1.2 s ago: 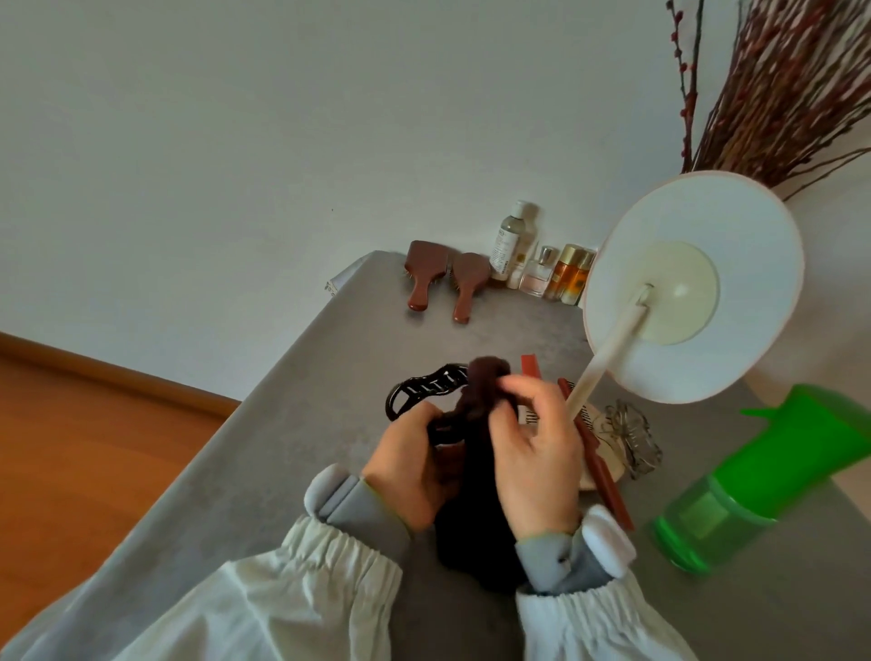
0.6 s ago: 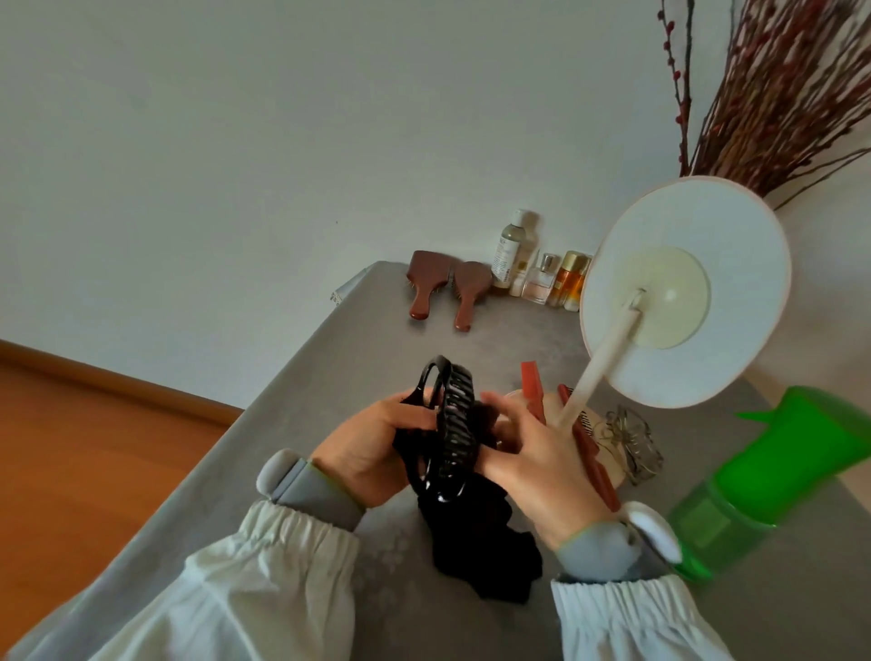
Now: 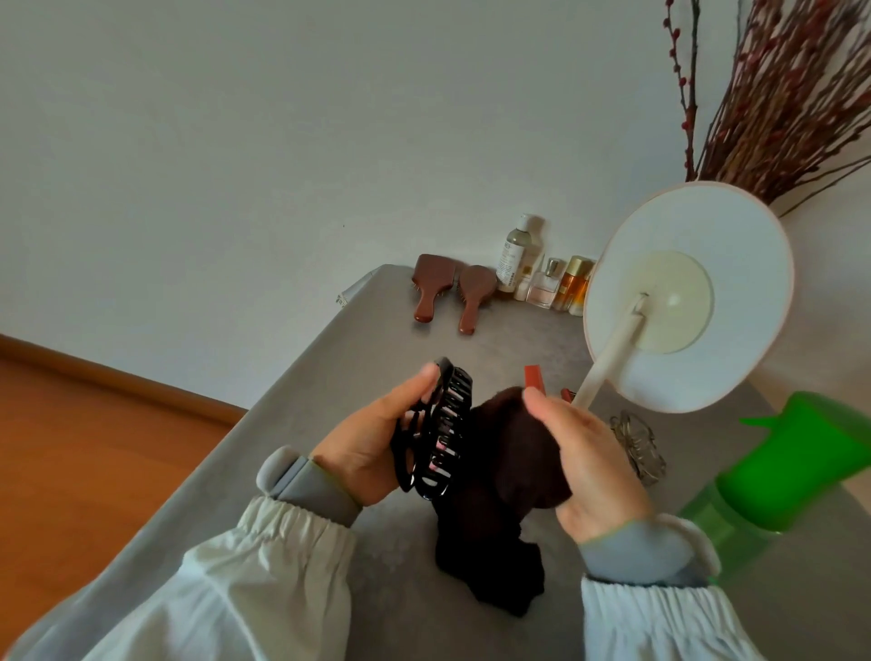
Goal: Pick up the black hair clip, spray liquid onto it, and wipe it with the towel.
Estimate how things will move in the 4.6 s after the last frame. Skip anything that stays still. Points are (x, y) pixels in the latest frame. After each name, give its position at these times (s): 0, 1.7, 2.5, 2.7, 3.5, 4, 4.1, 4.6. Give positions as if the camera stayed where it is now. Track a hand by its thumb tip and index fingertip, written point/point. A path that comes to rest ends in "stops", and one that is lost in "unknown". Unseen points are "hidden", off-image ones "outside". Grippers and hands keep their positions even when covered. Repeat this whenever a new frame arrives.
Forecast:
black claw hair clip: (437, 429) (466, 415) (440, 456) (443, 462) (432, 439) (427, 434) (420, 431) (399, 404)
dark brown towel: (493, 497) (475, 548) (486, 513) (490, 517) (488, 520) (475, 530) (470, 534) (431, 534)
left hand: (441, 380)/(457, 411) (417, 358)/(468, 401) (427, 363)/(421, 431) (438, 368)/(430, 437) (393, 361)/(403, 423) (385, 358)/(405, 421) (374, 359)/(391, 420) (326, 359)/(368, 408)
right hand: (516, 395)/(516, 412) (463, 452)/(459, 455) (482, 395)/(475, 440) (475, 431)/(479, 446) (474, 427)/(470, 442) (447, 438)/(452, 466) (436, 447)/(440, 476) (409, 454)/(400, 464)

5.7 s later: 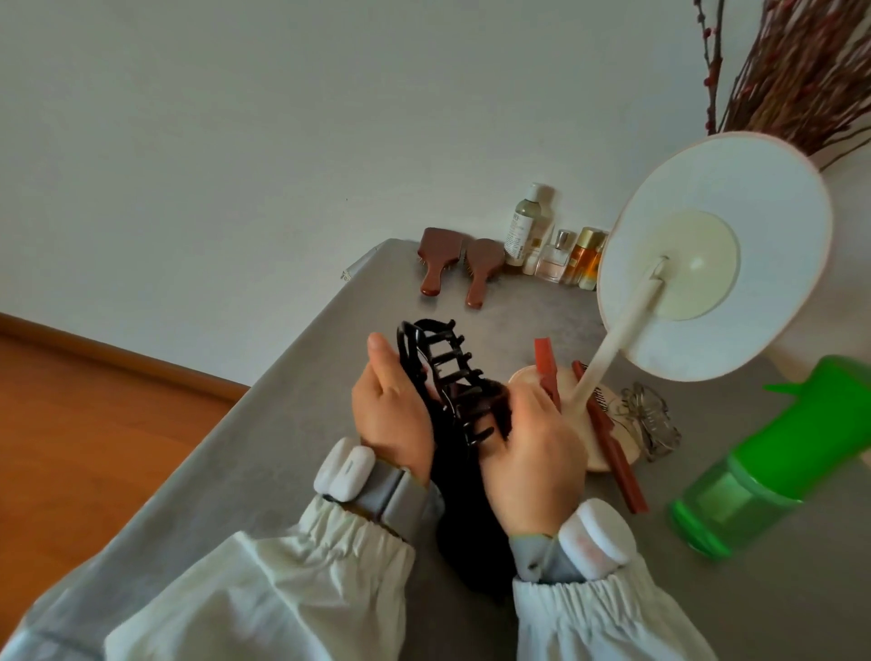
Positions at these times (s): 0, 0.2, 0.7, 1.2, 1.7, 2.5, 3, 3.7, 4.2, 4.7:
black claw hair clip: (446, 382) (438, 381) (444, 389) (437, 386) (436, 393) hidden hidden (448, 380) (485, 379) (438, 368)
dark brown towel: (470, 504) (465, 504) (471, 499) (477, 493) (493, 479) (501, 493) (498, 489) (506, 466) (500, 484) (461, 514)
left hand: (364, 334)/(408, 377) (357, 329)/(395, 375) (369, 337)/(397, 391) (373, 338)/(411, 390) (379, 337)/(420, 385) unknown
right hand: (481, 399)/(491, 402) (484, 399)/(495, 403) (473, 399)/(477, 396) (473, 381)/(479, 407) (532, 362)/(517, 377) (513, 421)/(493, 400) (504, 368)/(486, 396) (546, 346)/(498, 350) (521, 369)/(505, 377) (459, 401)/(456, 357)

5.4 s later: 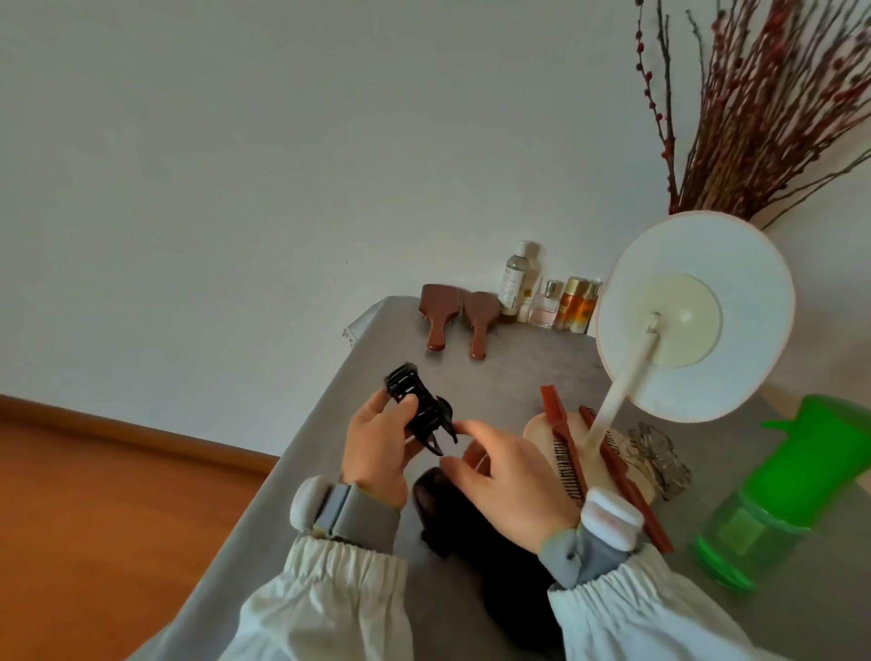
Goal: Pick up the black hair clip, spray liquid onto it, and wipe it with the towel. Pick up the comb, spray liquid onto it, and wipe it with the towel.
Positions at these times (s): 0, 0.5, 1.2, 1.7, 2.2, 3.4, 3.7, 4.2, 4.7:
black claw hair clip: (421, 408) (416, 415) (428, 444) stops
red folding comb: (562, 442) (562, 442) (560, 441) (541, 438) (506, 421) (537, 428) (549, 432) (514, 435) (472, 424)
green spray bottle: (784, 493) (784, 493) (784, 493) (784, 493) (781, 504) (697, 570) (715, 575) (773, 513) (790, 501)
left hand: (411, 399)/(411, 381) (430, 426)/(415, 386) (474, 425)/(485, 424) (532, 472)/(518, 442) (533, 464)/(533, 434) (545, 467)/(565, 445) (552, 464)/(573, 452) (519, 438)/(539, 429) (479, 415)/(491, 419)
right hand: (444, 452)/(445, 418) (539, 447)/(532, 448) (598, 487)/(574, 471) (560, 514)/(537, 502) (815, 432)/outside (641, 469)/(649, 467) (656, 462)/(666, 464) (752, 427)/(844, 381) (551, 455)/(560, 468)

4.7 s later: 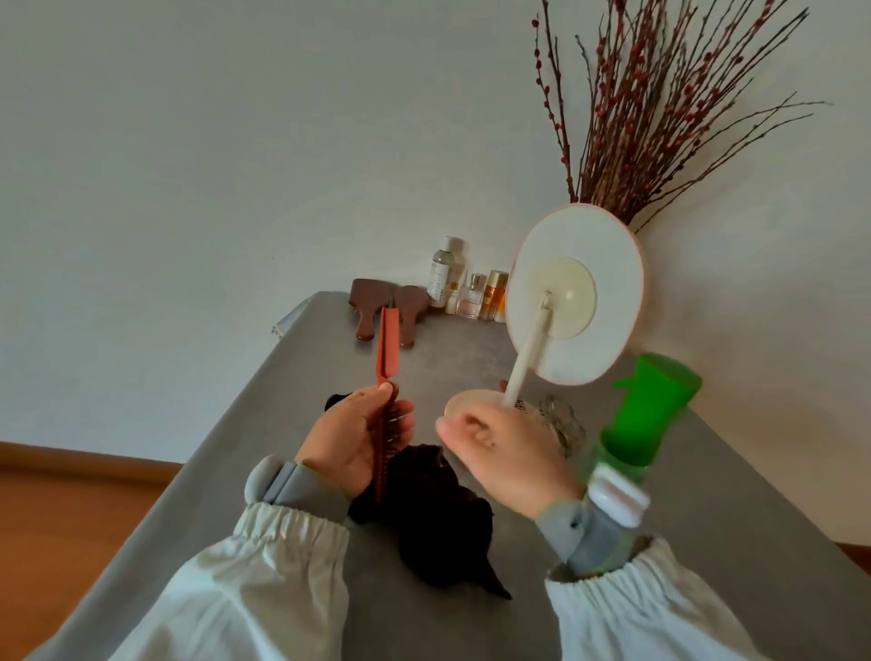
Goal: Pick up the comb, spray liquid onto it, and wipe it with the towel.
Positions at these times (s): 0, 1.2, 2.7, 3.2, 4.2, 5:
dark brown towel: (435, 518) (456, 494) (482, 481) (476, 456) (476, 466) (444, 465)
red folding comb: (386, 394) (412, 408) (445, 459) (443, 437) (429, 421) (429, 402)
left hand: (395, 386)/(405, 389) (436, 414)/(431, 413) (468, 445)/(472, 461) (452, 446)/(454, 449) (431, 409)/(450, 413) (421, 398)/(439, 400)
right hand: (453, 412)/(463, 425) (464, 434)/(452, 424) (495, 402)/(474, 401) (461, 384)/(481, 368) (472, 384)/(463, 388) (413, 440)/(412, 439)

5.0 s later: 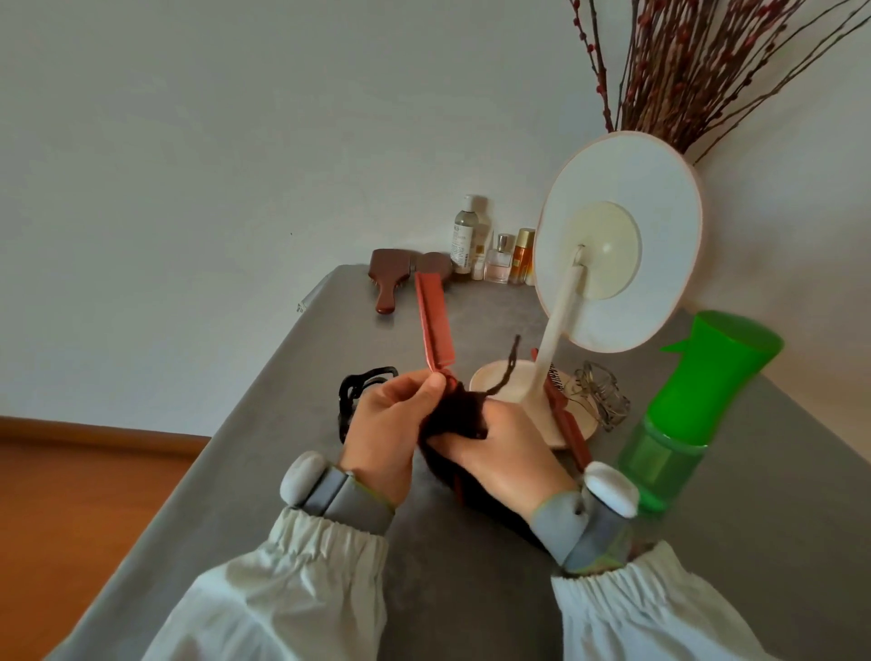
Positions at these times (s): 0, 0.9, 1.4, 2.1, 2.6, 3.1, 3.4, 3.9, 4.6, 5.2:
dark brown towel: (463, 450) (493, 452) (481, 462) (486, 473) (485, 471) (490, 472) (493, 476) (492, 475) (483, 473) (472, 465)
red folding comb: (445, 379) (406, 376) (421, 384) (433, 395) (428, 390) (444, 389) (455, 401) (459, 399) (441, 392) (408, 371)
left hand: (436, 375)/(455, 377) (409, 355)/(425, 359) (424, 364)/(446, 373) (430, 369)/(448, 396) (423, 363)/(446, 389) (437, 367)/(455, 389) (453, 380)/(471, 401) (456, 380)/(474, 403) (434, 370)/(459, 388) (395, 349)/(425, 360)
right hand: (428, 422)/(426, 421) (509, 371)/(486, 378) (455, 413)/(451, 401) (460, 414)/(455, 419) (449, 427)/(441, 415) (470, 397)/(465, 419) (465, 421)/(459, 426) (456, 436)/(448, 436) (457, 452)/(444, 441) (439, 451)/(425, 434)

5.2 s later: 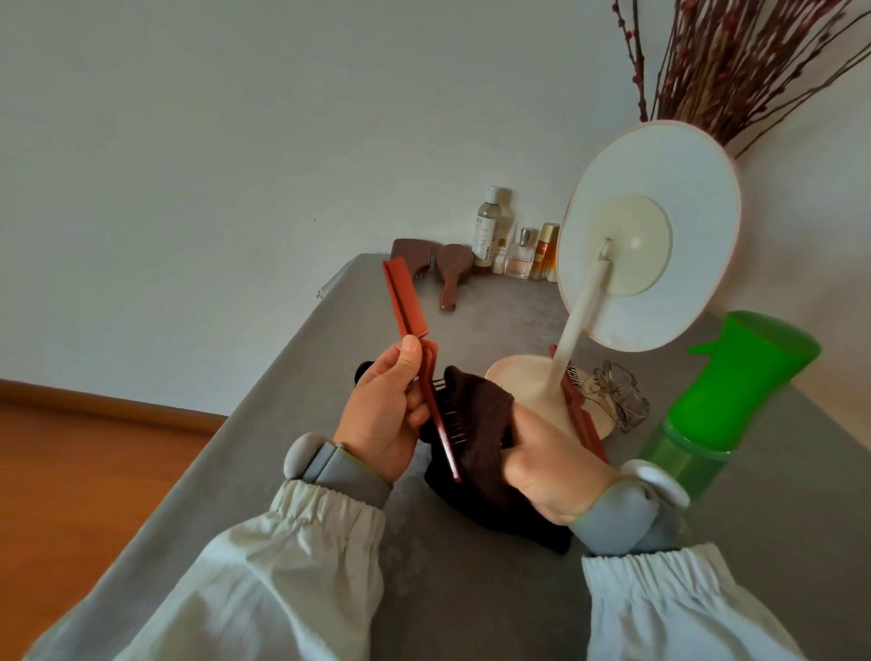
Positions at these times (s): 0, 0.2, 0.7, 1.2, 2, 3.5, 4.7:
dark brown towel: (483, 457) (486, 454) (485, 453) (485, 454) (508, 440) (476, 450) (486, 449)
red folding comb: (423, 360) (403, 347) (396, 349) (446, 357) (436, 364) (388, 355) (438, 392)
left hand: (411, 337)/(441, 350) (391, 325)/(417, 331) (380, 329)/(404, 336) (442, 348)/(461, 359) (428, 335)/(451, 358) (353, 324)/(375, 312) (426, 354)/(437, 362)
right hand: (451, 440)/(437, 423) (467, 422)/(455, 399) (471, 388)/(461, 387) (500, 388)/(485, 401) (547, 346)/(528, 347) (513, 373)/(448, 381) (461, 419)/(457, 406)

